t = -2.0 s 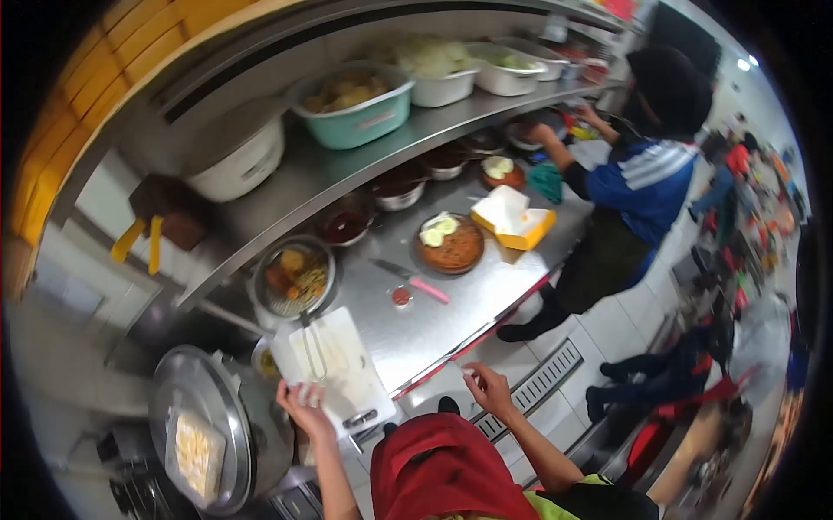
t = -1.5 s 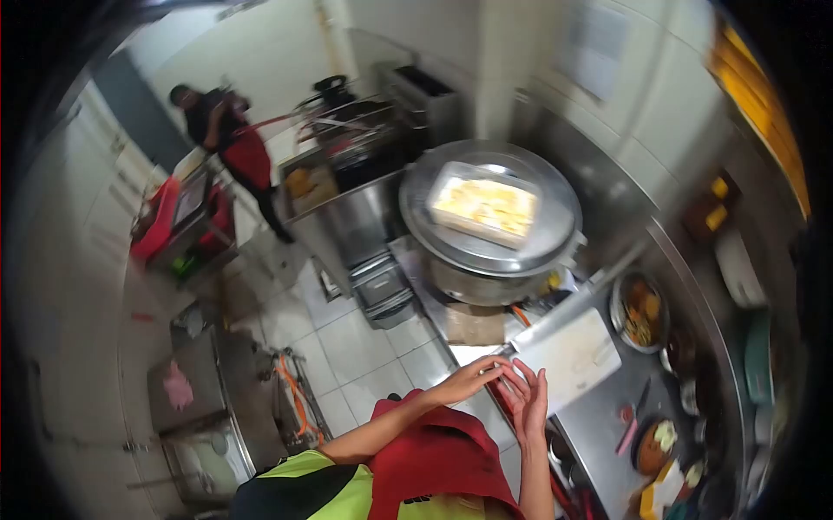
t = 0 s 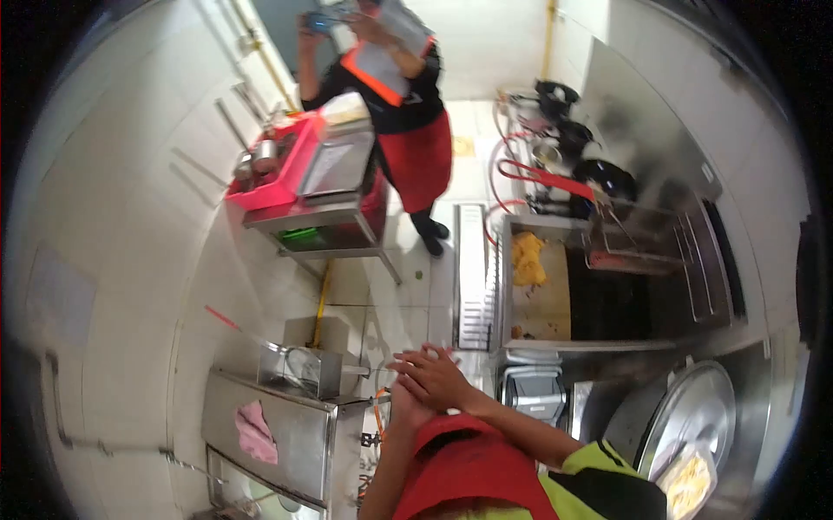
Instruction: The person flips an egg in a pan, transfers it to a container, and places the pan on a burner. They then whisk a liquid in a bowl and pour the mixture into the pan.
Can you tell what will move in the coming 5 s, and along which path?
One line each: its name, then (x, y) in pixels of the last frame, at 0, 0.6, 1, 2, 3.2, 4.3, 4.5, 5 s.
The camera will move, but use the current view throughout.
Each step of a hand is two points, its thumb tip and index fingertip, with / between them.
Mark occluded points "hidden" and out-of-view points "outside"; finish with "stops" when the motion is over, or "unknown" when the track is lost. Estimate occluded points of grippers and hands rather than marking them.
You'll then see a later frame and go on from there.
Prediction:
long metal spatula: hidden hidden hidden (650, 188) (592, 181) (593, 181) (597, 167) (590, 160)
left hand: (403, 358)/(424, 349) (361, 224)/(373, 226) (443, 157)/(450, 163) (480, 186)/(479, 191) (497, 179)/(494, 186) (492, 178)/(491, 184) (493, 180)/(492, 185) (499, 182)/(497, 188)
right hand: (402, 382)/(393, 363) (409, 270)/(409, 264) (491, 247)/(492, 253) (666, 179)/(678, 187) (594, 184)/(600, 197) (589, 186)/(586, 195) (592, 173)/(592, 182) (578, 166)/(581, 172)

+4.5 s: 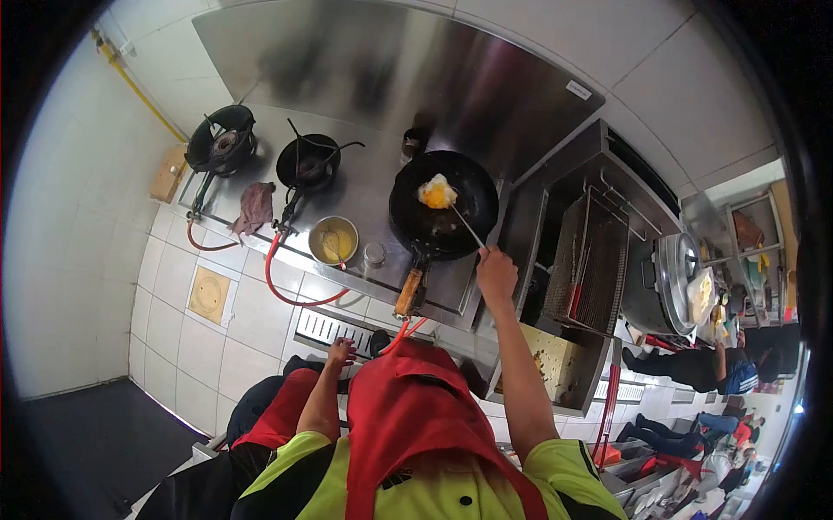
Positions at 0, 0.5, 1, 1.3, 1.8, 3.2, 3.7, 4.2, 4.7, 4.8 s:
long metal spatula: (466, 226) (472, 245) (466, 246) (468, 248) (478, 242) (479, 249) (475, 256) (478, 255) (473, 253) (475, 244)
fried egg: (437, 192) (434, 216) stops
left hand: (348, 340)/(352, 341) (359, 336)/(361, 338) (359, 335)/(360, 337) (360, 338)/(364, 340) (361, 335)/(363, 338) (367, 332)/(367, 333) (374, 332)/(374, 333) (383, 327)/(381, 328) stops
right hand: (484, 251)/(487, 255) (483, 280)/(490, 279) (488, 277)/(492, 282) (490, 282)/(494, 285) (494, 268)/(497, 275) (483, 278)/(481, 279) (478, 285)/(478, 285) (479, 283)/(479, 281) (473, 279)/(471, 279) (473, 274)/(473, 273)

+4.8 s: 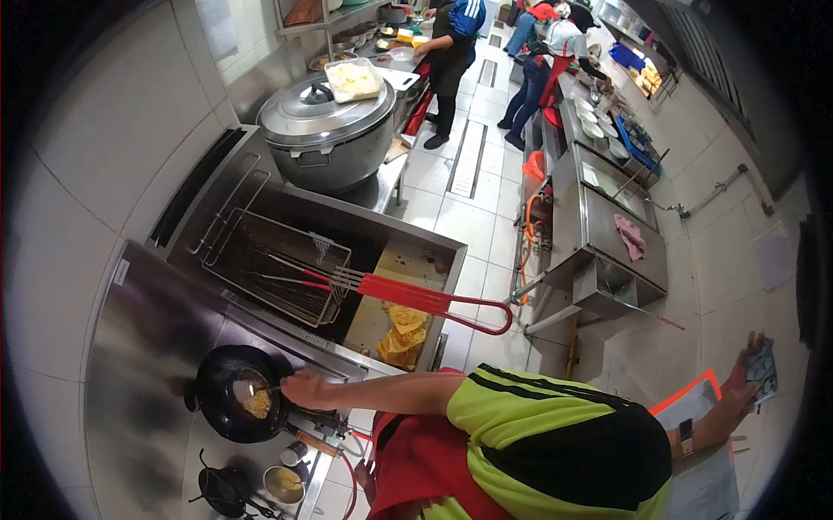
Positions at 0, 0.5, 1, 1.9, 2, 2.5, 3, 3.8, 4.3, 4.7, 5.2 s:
long metal spatula: (265, 389) (269, 392) (274, 398) (269, 380) (270, 377) (269, 400) (271, 408) (272, 411) (267, 409) (264, 401) (266, 409)
left hand: (355, 450)/(358, 449) (354, 450)/(357, 449) (355, 449)/(358, 448) (353, 451)/(355, 451) (356, 457)/(358, 456) (365, 466)/(369, 462) (366, 462)/(368, 458) (360, 472)/(362, 468) stops
right hand: (294, 390)/(294, 389) (295, 392)/(297, 393) (299, 397)/(299, 398) (300, 375)/(303, 372) (300, 372)/(305, 368) (286, 388)/(297, 381) (287, 399)/(296, 391) (290, 399)/(298, 390) (282, 396)/(290, 387) stops

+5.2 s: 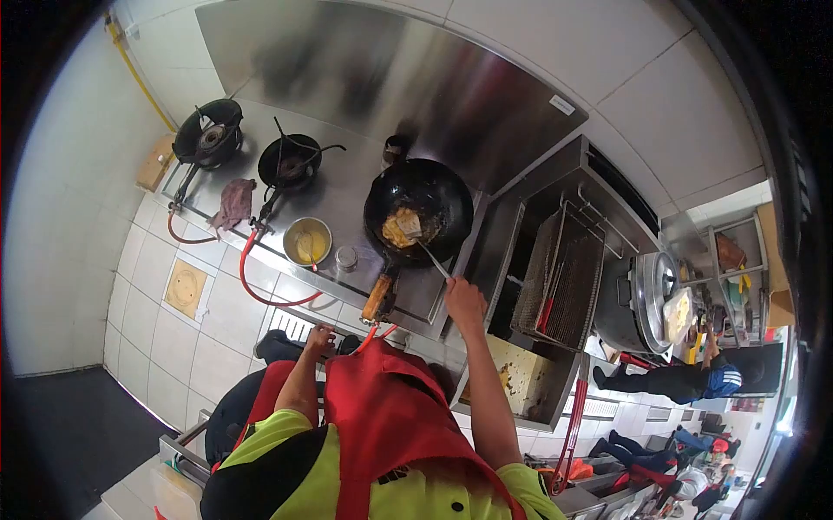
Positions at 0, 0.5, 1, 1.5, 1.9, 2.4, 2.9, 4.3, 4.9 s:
long metal spatula: (431, 255) (465, 242) (459, 231) (431, 258) (440, 256) (478, 235) (453, 251) (431, 262) (459, 244)
left hand: (331, 327)/(332, 329) (329, 328)/(332, 331) (328, 330)/(331, 331) (330, 328)/(331, 330) (329, 328)/(329, 329) (323, 330)/(325, 332) (299, 347)/(303, 348) (278, 363)/(282, 362) (276, 368)/(280, 368)
right hand: (452, 279)/(456, 285) (484, 255)/(493, 258) (483, 251)/(489, 256) (456, 279)/(461, 283) (461, 280)/(465, 287) (494, 256)/(500, 258) (488, 258)/(496, 256) (452, 278)/(459, 285) (480, 264)/(488, 269)

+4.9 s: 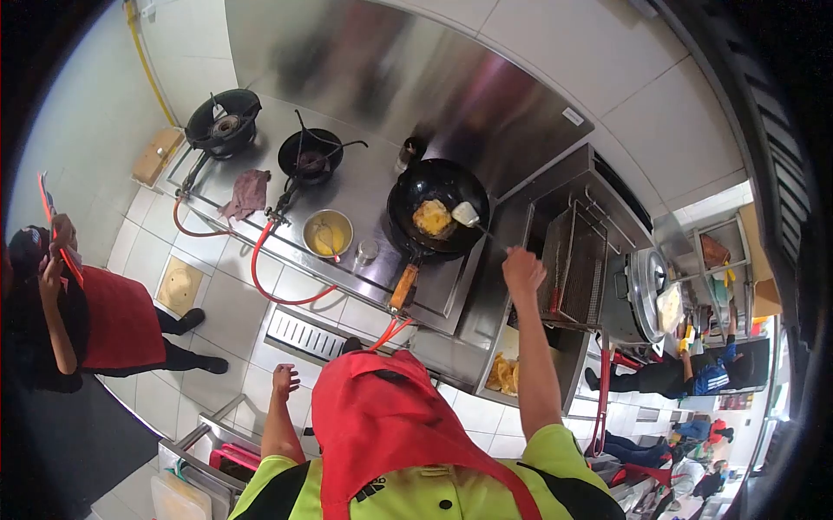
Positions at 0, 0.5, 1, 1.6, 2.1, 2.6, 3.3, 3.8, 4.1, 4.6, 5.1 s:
long metal spatula: (488, 234) (453, 233) (457, 224) (459, 228) (464, 241) (467, 243) (467, 256) (473, 252) (477, 250) (470, 255) (494, 286)
fried egg: (432, 217) (422, 202) (438, 189) (439, 193) (447, 204) (452, 201) (453, 221) (459, 213) (463, 209) (455, 212) (481, 234)
left hand: (289, 365)/(293, 365) (285, 352)/(291, 353) (341, 312)/(346, 313) (409, 284)/(408, 292) (346, 294)/(348, 294) (271, 346)/(274, 344) (288, 365)/(289, 363) (297, 373)/(296, 368) (297, 376)/(297, 372) (295, 369)/(298, 369) unknown
right hand: (509, 251)/(514, 257) (478, 249)/(478, 258) (472, 244)/(471, 247) (476, 251)/(477, 257) (482, 268)/(481, 274) (482, 273)/(481, 281) (482, 281)/(482, 289) unknown

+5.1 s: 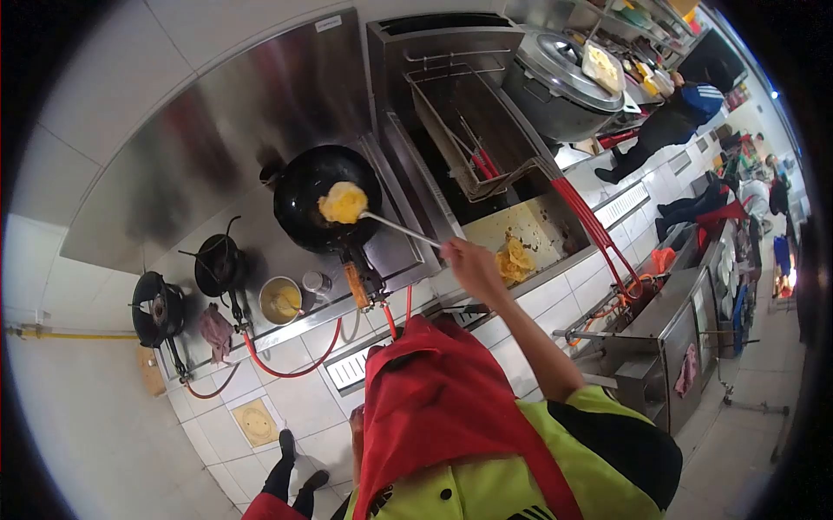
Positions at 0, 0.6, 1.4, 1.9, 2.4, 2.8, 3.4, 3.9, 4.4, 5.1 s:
long metal spatula: (397, 227) (578, 262) (578, 248) (634, 225) (686, 157) (660, 73) (620, 54) hidden hidden hidden
fried egg: (342, 203) (539, 214) (553, 210) (604, 200) (667, 135) (639, 59) (589, 41) (589, 41) hidden hidden
right hand: (447, 245)/(450, 252) (610, 298)/(607, 304) (604, 272)/(601, 278) (650, 240)/(646, 246) (703, 170)/(700, 177) (671, 80)/(671, 86) (626, 65)/(620, 56) (658, 110)/(655, 106) (665, 221)/(660, 222) (608, 276)/(597, 273)

